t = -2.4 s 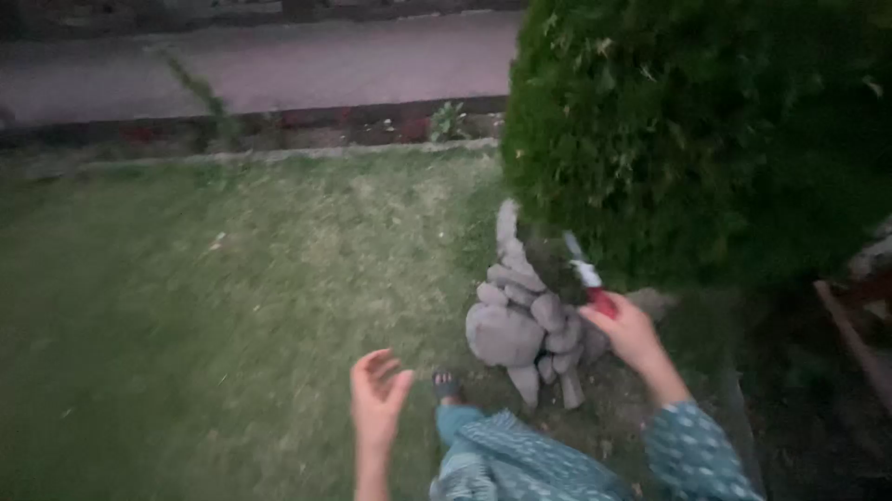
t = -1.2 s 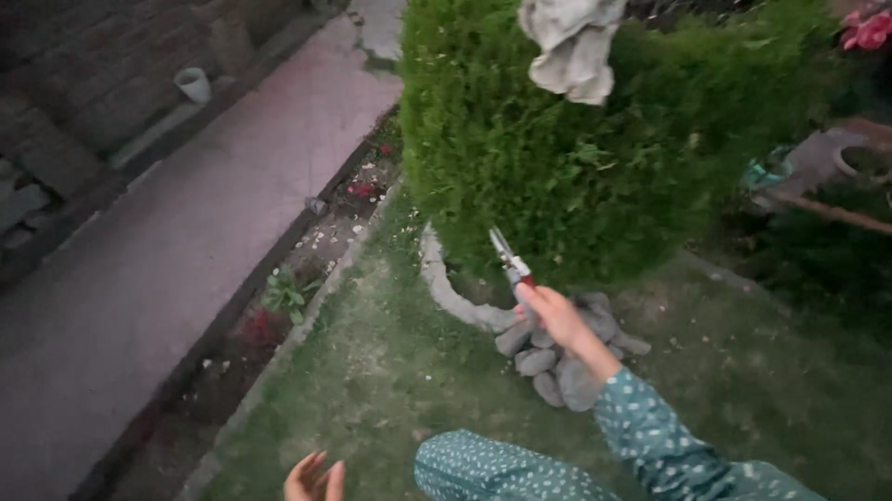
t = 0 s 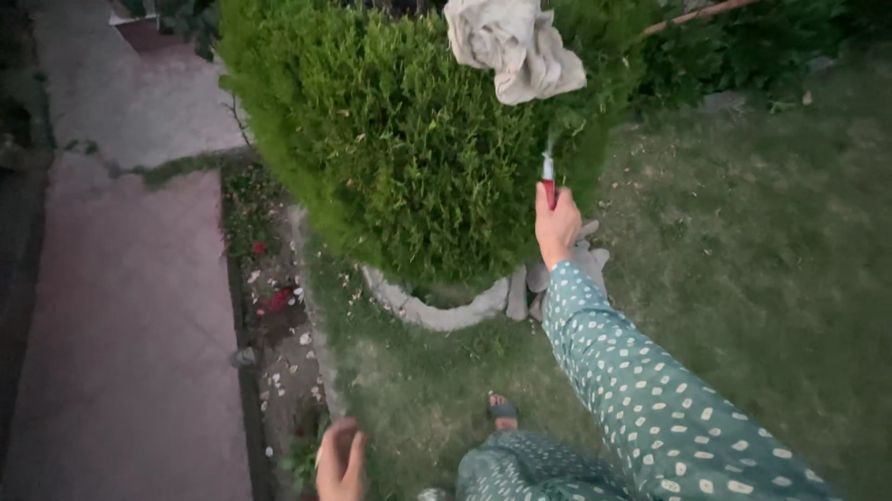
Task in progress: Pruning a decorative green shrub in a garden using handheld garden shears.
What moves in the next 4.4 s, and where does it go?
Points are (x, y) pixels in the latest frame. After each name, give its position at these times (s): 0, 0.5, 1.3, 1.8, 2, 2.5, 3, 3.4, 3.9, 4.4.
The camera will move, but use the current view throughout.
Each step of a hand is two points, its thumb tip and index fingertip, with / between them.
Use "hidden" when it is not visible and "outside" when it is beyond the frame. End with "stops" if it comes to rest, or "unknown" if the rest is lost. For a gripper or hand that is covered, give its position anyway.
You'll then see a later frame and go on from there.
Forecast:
red-handled pruning shears: (548, 173) (561, 249) (552, 190) (559, 172) (581, 190) (577, 117) (598, 77) (620, 100) (535, 294) (520, 280)
left hand: (359, 434)/(353, 422) (447, 359)/(443, 345) (413, 393)/(410, 378) (410, 407)/(407, 393) (404, 410)/(402, 397) (414, 397)/(411, 386) (411, 400)/(408, 389) (395, 416)/(391, 405) (398, 432)/(395, 422) (405, 439)/(403, 429)
right hand: (537, 187)/(553, 191) (549, 258)/(561, 263) (543, 198)/(552, 204) (550, 182)/(538, 194) (569, 198)/(565, 205) (570, 128)/(575, 145) (586, 94)/(605, 101) (604, 116)/(596, 129) (540, 295)/(537, 310) (514, 269)/(520, 297)

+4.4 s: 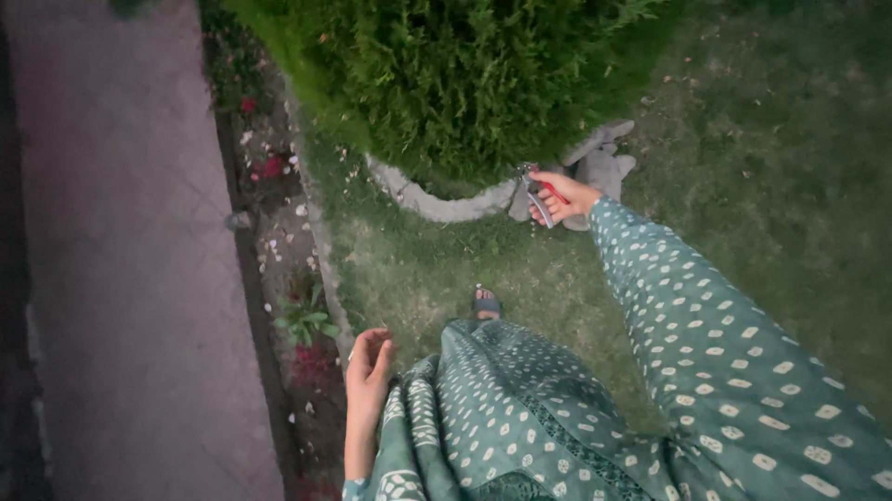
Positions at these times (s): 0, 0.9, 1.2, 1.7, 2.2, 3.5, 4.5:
red-handled pruning shears: (537, 188) (490, 186) (493, 220) (499, 192) (504, 195) (529, 210) (546, 195)
left hand: (389, 344)/(387, 334) (414, 339)/(411, 332) (412, 322)/(408, 316) (425, 335)/(421, 330) (430, 347)/(427, 343) (458, 352)/(452, 348) (595, 418)/(586, 412)
right hand: (532, 174)/(532, 206) (487, 195)/(507, 197) (488, 219)/(509, 233) (493, 194)/(510, 208) (494, 200)/(513, 212) (529, 207)/(556, 211) (542, 200)/(569, 194)

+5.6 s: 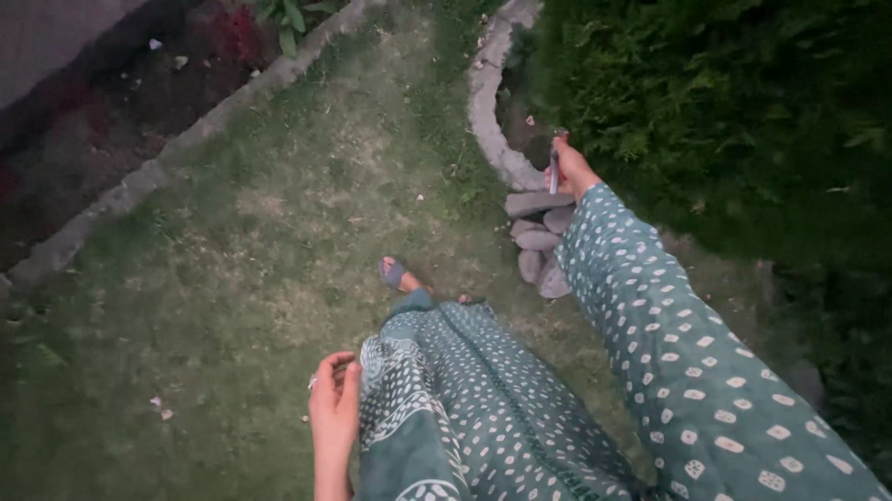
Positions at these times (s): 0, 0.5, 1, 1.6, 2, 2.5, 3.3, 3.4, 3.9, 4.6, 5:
red-handled pruning shears: (556, 150) (568, 194) (559, 136) (614, 239) (624, 229) (656, 208) (625, 173) (623, 164) (627, 157) (732, 148) (721, 112)
left hand: (355, 366)/(350, 355) (339, 312)/(334, 300) (353, 311)/(348, 301) (402, 261)/(397, 251) (432, 259)/(428, 248) (449, 234)/(447, 223) (463, 212)/(435, 176) (466, 206)/(429, 160) (508, 172)/(475, 112) (560, 172)/(543, 101) (559, 116)/(533, 3)
right hand: (557, 137)/(548, 157) (573, 181)/(561, 205) (555, 130)/(553, 160) (613, 240)/(615, 269) (622, 229)/(628, 244) (660, 213)/(645, 246) (623, 190)/(608, 206) (623, 174)/(602, 197) (631, 169)/(600, 193) (724, 173)/(679, 175) (704, 134)/(661, 164)

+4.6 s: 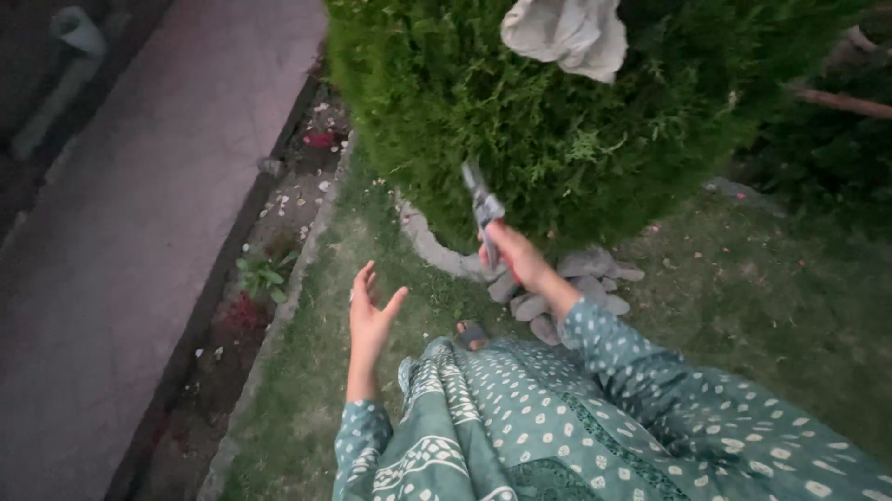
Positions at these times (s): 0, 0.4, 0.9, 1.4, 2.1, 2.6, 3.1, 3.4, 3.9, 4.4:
red-handled pruning shears: (486, 212) (467, 199) (466, 227) (417, 225) (425, 257) (415, 256) (411, 193) (375, 109) (376, 68) (378, 93)
left hand: (402, 290)/(369, 262) (362, 274)/(313, 238) (325, 246)/(288, 197) (300, 186)/(288, 133) (343, 124)/(347, 44) (366, 133)/(353, 33) (462, 95)/(468, 30) (448, 109)/(466, 75) (447, 122)/(461, 91) (425, 84)/(439, 43)
right hand: (490, 228)/(479, 241) (467, 216)/(466, 241) (464, 236)/(452, 253) (416, 230)/(399, 241) (417, 265)/(408, 256) (402, 264)/(389, 259) (380, 186)/(392, 197) (353, 112)/(385, 122) (353, 76)/(381, 84) (353, 94)/(361, 109)

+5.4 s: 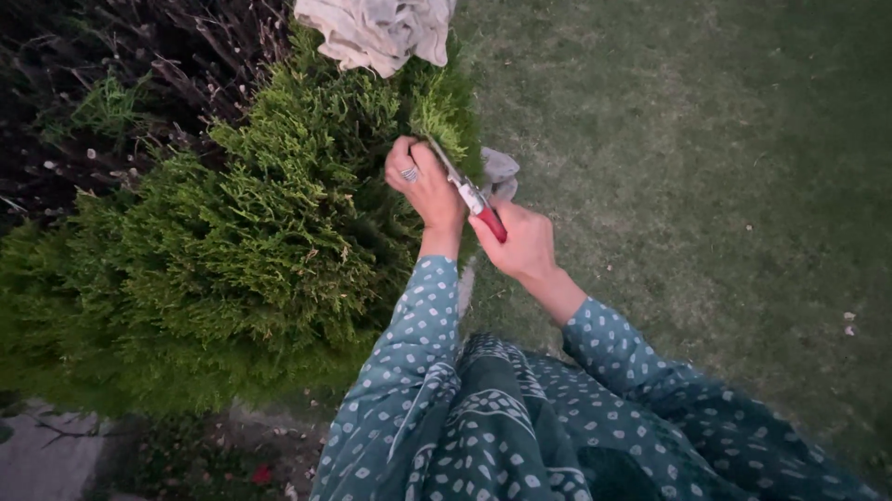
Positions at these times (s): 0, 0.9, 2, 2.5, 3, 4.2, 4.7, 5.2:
red-handled pruning shears: (471, 196) (478, 190) (525, 190) (517, 232) (459, 237) (383, 168) (413, 169) (425, 190)
left hand: (440, 156)/(426, 144) (448, 161)/(442, 154) (430, 153)/(403, 137) (422, 281)/(340, 297) (345, 169)/(171, 199) (343, 176)/(304, 152) (346, 168)/(300, 154) (321, 180)/(241, 169)
right hand: (472, 221)/(489, 209) (480, 216)/(497, 217) (547, 204)/(503, 236) (519, 252)/(523, 226) (470, 265)/(473, 213) (397, 197)/(418, 173) (425, 202)/(443, 156) (425, 220)/(445, 199)

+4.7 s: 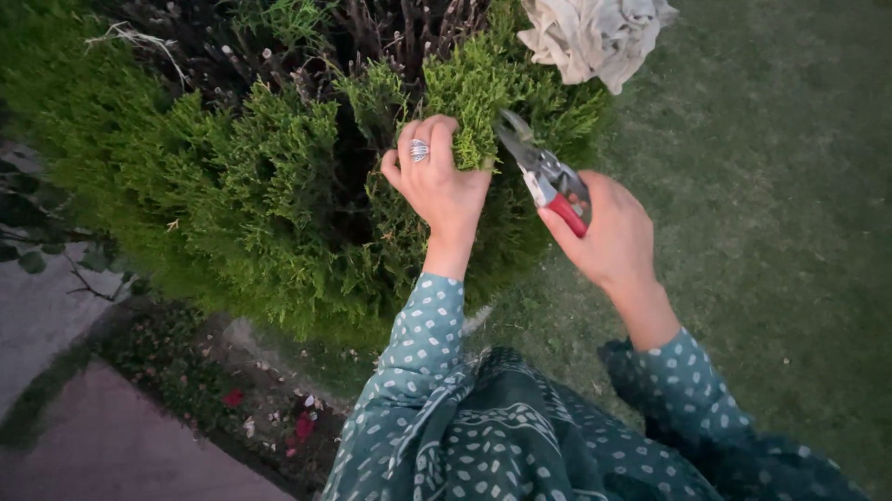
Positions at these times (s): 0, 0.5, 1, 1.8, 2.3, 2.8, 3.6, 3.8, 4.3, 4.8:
red-handled pruning shears: (545, 178) (540, 202) (572, 203) (576, 188) (544, 258) (460, 334) (362, 315) (371, 320) (402, 333) (396, 315)
left hand: (481, 153)/(454, 125) (457, 156)/(401, 117) (443, 249)/(395, 222) (464, 266)/(428, 243) (318, 282)/(210, 307) (306, 335)/(270, 329) (305, 317)/(300, 313) (308, 318)/(303, 313) (319, 303)/(257, 298) (291, 285)/(272, 285)
right hand: (543, 214)/(579, 177) (530, 230)/(554, 217) (564, 227)/(595, 202) (568, 216)/(572, 213) (546, 282)/(567, 240) (482, 346)/(480, 344) (381, 320)/(391, 344) (390, 324)/(400, 354) (426, 338)/(413, 370) (415, 321)/(404, 341)

